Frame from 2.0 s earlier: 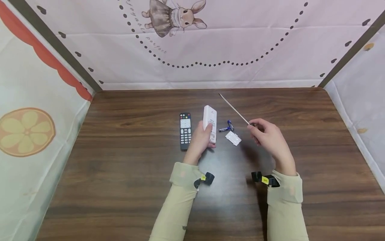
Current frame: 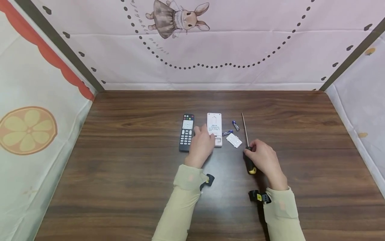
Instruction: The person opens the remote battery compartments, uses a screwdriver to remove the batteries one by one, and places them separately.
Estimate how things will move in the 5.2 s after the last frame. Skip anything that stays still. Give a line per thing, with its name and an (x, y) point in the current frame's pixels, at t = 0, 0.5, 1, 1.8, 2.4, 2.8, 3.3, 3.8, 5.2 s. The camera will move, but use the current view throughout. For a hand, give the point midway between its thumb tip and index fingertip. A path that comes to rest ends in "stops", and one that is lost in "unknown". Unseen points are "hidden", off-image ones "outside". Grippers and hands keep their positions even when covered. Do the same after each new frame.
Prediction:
black remote control: (186, 133) (186, 133) (186, 133) (187, 130) (193, 123) (202, 124) (203, 121) (208, 124) (209, 124)
left hand: (201, 130) (201, 130) (192, 126) (182, 127) (186, 117) (194, 117) (198, 116) (203, 119) (204, 119)
right hand: (240, 149) (238, 147) (235, 130) (213, 124) (204, 125) (199, 126) (200, 127) (204, 127) (205, 129)

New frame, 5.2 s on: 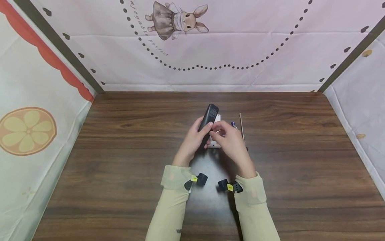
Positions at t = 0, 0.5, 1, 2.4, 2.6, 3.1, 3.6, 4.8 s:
black remote control: (208, 124) (207, 124) (202, 124) (203, 126) (200, 125) (199, 124) (198, 122) (195, 119)
screwdriver with black and yellow handle: (243, 137) (243, 137) (243, 137) (243, 137) (243, 137) (243, 137) (246, 146) (233, 122)
black battery cover: (205, 135) (207, 138) (221, 137) (230, 148) stops
left hand: (203, 120) (202, 120) (198, 121) (196, 121) (194, 120) (194, 118) (191, 117) (187, 115)
right hand: (204, 130) (204, 128) (216, 130) (222, 136) (227, 135) (233, 142) (239, 140) (226, 128)

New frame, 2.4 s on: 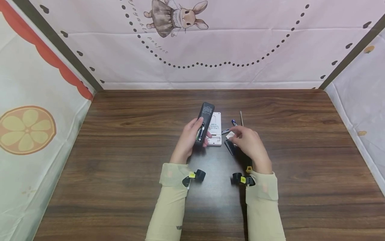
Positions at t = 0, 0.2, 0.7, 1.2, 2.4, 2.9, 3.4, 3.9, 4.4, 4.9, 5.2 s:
black remote control: (203, 124) (200, 123) (199, 122) (199, 120) (195, 118) (196, 116) (193, 116) (195, 117) stops
screwdriver with black and yellow handle: (242, 122) (242, 122) (242, 122) (248, 144) (233, 123) (233, 133) (235, 135) (238, 137) stops
black and silver battery: (202, 133) (200, 131) (201, 130) (200, 128) (197, 127) (197, 126) (196, 126) (196, 129) stops
green battery: (199, 133) (198, 131) (198, 131) (197, 129) (194, 127) (194, 126) (193, 127) (193, 127) (194, 128) (194, 128) hidden
left hand: (196, 119) (195, 118) (194, 116) (191, 115) (187, 114) (188, 115) (187, 115) (191, 119) (195, 121) (190, 116) (193, 118)
right hand: (222, 135) (227, 133) (234, 140) (239, 138) (226, 127) (228, 136) (230, 138) (231, 140) stops

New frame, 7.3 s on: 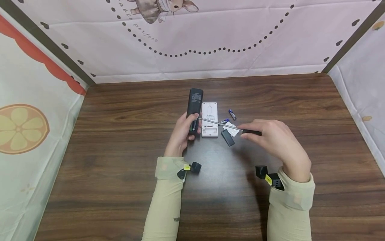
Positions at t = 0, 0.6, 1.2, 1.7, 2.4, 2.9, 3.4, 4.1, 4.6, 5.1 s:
black remote control: (194, 112) (190, 109) (190, 109) (190, 107) (187, 108) (185, 108) stops
screwdriver with black and yellow handle: (238, 129) (234, 130) (233, 135) (233, 135) (229, 134) (229, 133) (227, 131) (228, 131) (229, 133) (233, 128)
black and silver battery: (194, 123) (192, 118) (193, 121) (193, 117) (190, 119) (188, 118) stops
left hand: (191, 114) (186, 108) (186, 108) (190, 110) (183, 108) (182, 107) (180, 107) stops
right hand: (232, 132) (231, 134) (228, 139) (228, 139) (224, 139) (222, 138) (221, 136) (221, 136) (223, 137) (229, 133)

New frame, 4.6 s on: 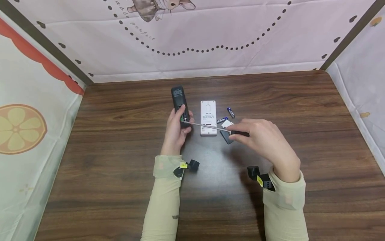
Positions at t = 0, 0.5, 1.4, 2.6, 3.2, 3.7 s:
black remote control: (180, 107) (181, 108) (188, 103) (185, 104) (182, 110) (182, 116)
screwdriver with black and yellow handle: (227, 131) (230, 126) (243, 120) (241, 122) (242, 122) (246, 120)
black and silver battery: (185, 116) (185, 115) (192, 112) (199, 109) stops
green battery: (182, 118) (183, 118) hidden (196, 122) stops
right hand: (221, 135) (227, 131) (237, 125) (237, 125) (238, 125) (240, 124)

